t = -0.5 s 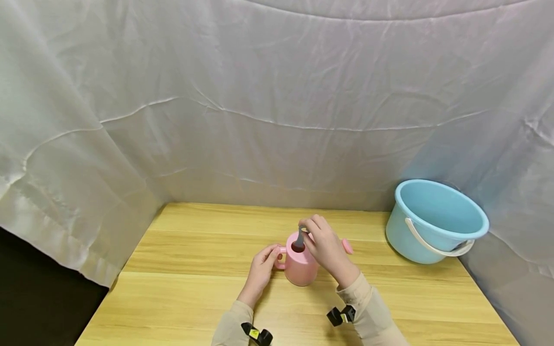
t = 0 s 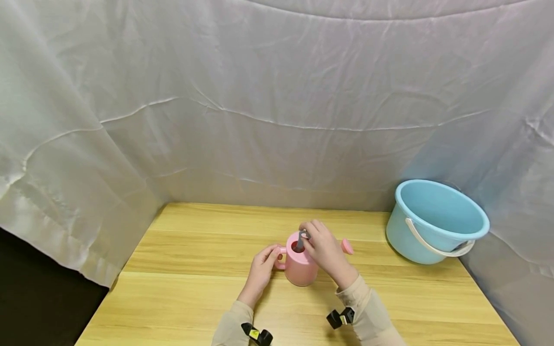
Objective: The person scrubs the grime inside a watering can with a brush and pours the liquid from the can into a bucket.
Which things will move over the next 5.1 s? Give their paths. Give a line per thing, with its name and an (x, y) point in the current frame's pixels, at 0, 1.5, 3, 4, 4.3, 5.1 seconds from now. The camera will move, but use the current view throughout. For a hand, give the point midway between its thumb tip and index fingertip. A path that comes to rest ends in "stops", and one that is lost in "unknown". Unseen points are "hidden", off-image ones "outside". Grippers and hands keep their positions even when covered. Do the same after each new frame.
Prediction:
right hand: (303, 234) (307, 231) (303, 247) (297, 239) (300, 233) (300, 236)

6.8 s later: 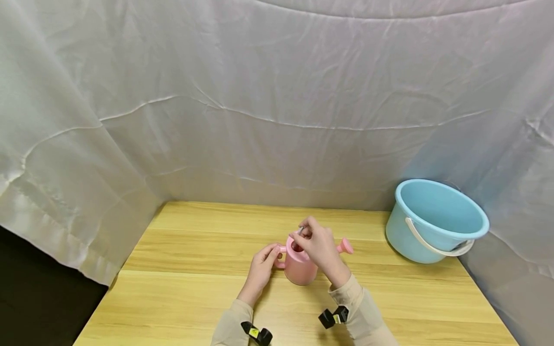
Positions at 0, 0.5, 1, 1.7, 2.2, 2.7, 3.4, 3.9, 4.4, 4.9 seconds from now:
right hand: (297, 231) (299, 230) (300, 234) (300, 237) (303, 233) (304, 232) (301, 241) (301, 243) (305, 236) (308, 229)

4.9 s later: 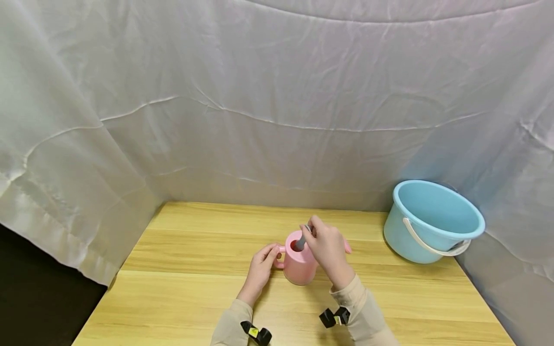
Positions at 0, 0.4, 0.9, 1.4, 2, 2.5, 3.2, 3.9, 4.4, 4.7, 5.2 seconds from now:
right hand: (308, 229) (305, 233) (302, 239) (301, 239) (302, 233) (301, 229) (299, 229) (297, 229) (298, 227) (298, 226) (304, 237)

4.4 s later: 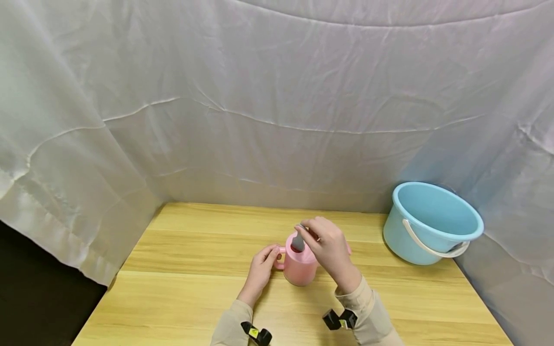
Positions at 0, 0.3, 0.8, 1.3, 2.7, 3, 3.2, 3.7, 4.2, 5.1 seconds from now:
light blue scrub brush: (299, 239) (298, 239) (303, 243) (309, 252) (324, 258) (327, 259) (327, 259) (337, 256) (356, 251) (375, 250)
right hand: (298, 228) (299, 227) (304, 237) (314, 258) (349, 275) (352, 278) (352, 280) (360, 277) (379, 276) (393, 276)

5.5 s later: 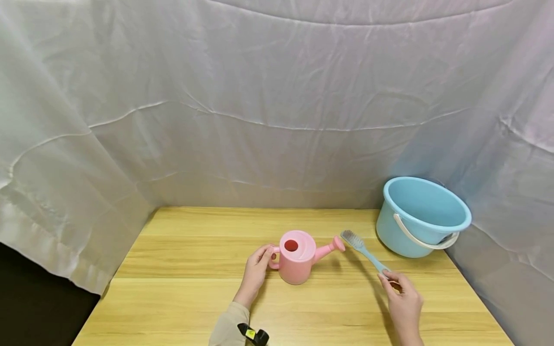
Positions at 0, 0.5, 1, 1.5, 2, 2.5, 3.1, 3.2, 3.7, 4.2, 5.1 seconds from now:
light blue scrub brush: (364, 252) (364, 259) (361, 264) (362, 269) stops
right hand: (383, 273) (380, 277) (379, 281) (378, 293) (378, 289) (378, 288) (378, 288) (378, 288) (381, 279) (388, 269) (428, 232)

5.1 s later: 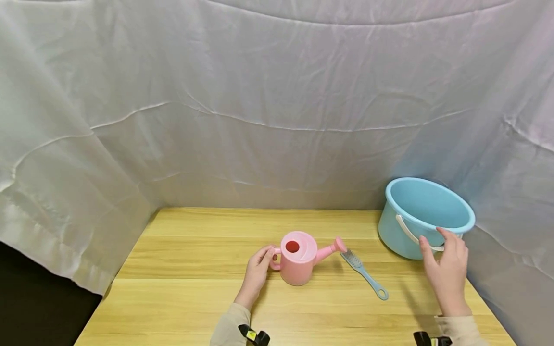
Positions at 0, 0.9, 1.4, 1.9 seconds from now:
right hand: (431, 233) (465, 207) (460, 210) (450, 208)

